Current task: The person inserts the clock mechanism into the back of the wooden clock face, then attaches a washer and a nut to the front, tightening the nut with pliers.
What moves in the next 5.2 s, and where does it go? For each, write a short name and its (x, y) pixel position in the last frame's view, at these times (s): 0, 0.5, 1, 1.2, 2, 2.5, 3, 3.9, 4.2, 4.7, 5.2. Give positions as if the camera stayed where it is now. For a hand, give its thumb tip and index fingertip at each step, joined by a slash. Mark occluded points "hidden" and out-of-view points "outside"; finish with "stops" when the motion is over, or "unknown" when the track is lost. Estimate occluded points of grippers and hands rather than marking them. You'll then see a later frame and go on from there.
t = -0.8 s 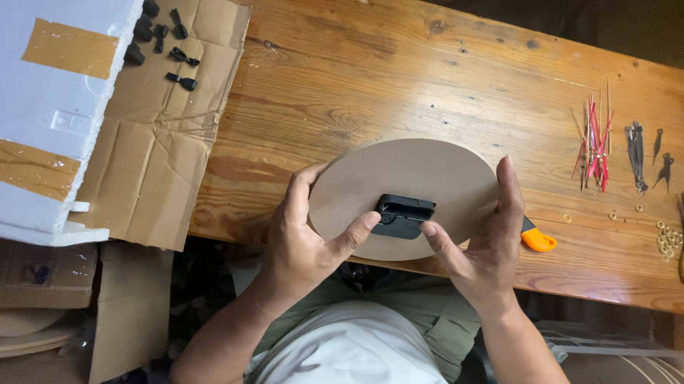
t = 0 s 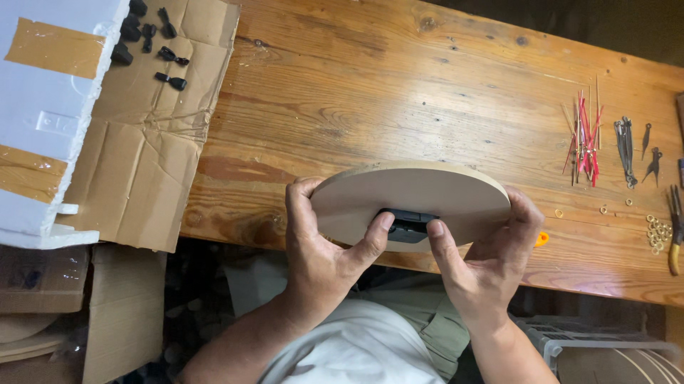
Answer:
round wooden clock face: (410, 206) (423, 215) (427, 203) (432, 213) (433, 220) (437, 230) (433, 209) (433, 205) (437, 198) (439, 197) (437, 202)
black clock mechanism: (408, 225) (415, 230) (422, 218) (425, 225) (421, 229) (425, 237) (423, 223) (419, 217) (423, 213) (423, 211) (422, 217)
left hand: (388, 223)/(332, 191) (395, 236)/(339, 196) (397, 224)/(393, 216) (404, 229)/(402, 223) (405, 235)/(409, 233) (408, 242)/(410, 241) (406, 237)/(390, 218) (403, 230)/(340, 177) (406, 229)/(345, 172) (407, 223)/(348, 167) (401, 229)/(345, 176)
right hand: (439, 232)/(504, 203) (449, 242)/(527, 222) (460, 233)/(537, 243) (471, 249)/(515, 263) (447, 242)/(449, 247) (446, 240)/(455, 257) (435, 250)/(526, 250) (436, 236)/(542, 205) (439, 233)/(545, 200) (440, 233)/(544, 194) (445, 234)/(542, 202)

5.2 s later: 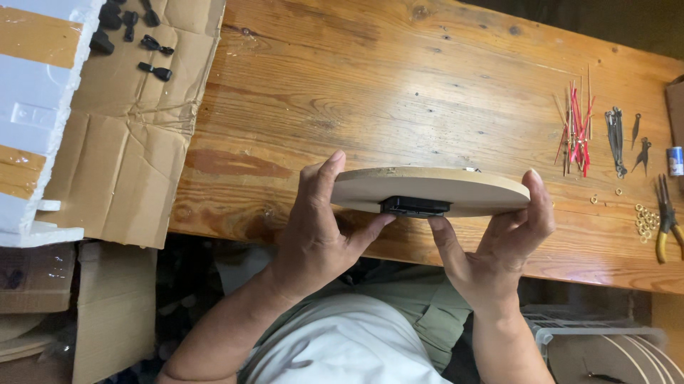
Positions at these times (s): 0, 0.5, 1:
round wooden clock face: (430, 192) (425, 204) (423, 213)
black clock mechanism: (415, 207) (416, 217) (416, 223)
left hand: (393, 220)/(336, 166) (389, 223)/(348, 181) (389, 226)/(345, 197)
right hand: (438, 225)/(534, 190) (453, 228)/(516, 205) (449, 233)/(514, 224)

